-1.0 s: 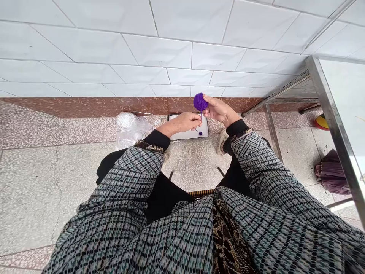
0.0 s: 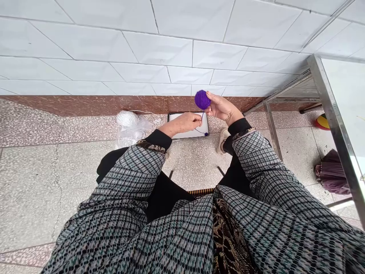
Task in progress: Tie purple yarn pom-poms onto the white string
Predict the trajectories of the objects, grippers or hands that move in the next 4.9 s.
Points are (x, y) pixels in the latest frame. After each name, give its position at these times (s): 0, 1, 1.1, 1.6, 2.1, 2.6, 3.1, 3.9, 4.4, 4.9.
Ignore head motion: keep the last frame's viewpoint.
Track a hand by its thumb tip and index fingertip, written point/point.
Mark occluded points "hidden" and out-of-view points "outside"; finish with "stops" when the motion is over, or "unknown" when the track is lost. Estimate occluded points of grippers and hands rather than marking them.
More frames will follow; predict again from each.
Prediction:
large purple yarn ball: (202, 100) (201, 104) (201, 110) (198, 119) (198, 121) (201, 99) (202, 117) (199, 114) (199, 107) (199, 122)
left hand: (199, 124)/(199, 129) (197, 121)/(197, 125) (194, 117)/(193, 122) (191, 113)/(192, 116) (189, 114)/(190, 117) (199, 120)/(198, 124) (192, 113)/(193, 117) (193, 113)/(191, 118) (194, 120)/(195, 122) (195, 117)/(193, 120)
right hand: (200, 88)/(202, 99) (197, 95)/(198, 103) (196, 104)/(196, 107) (193, 120)/(195, 117) (197, 126)/(195, 120) (199, 95)/(204, 99) (199, 118)/(200, 113) (197, 114)/(197, 112) (202, 109)/(197, 100) (200, 123)/(195, 117)

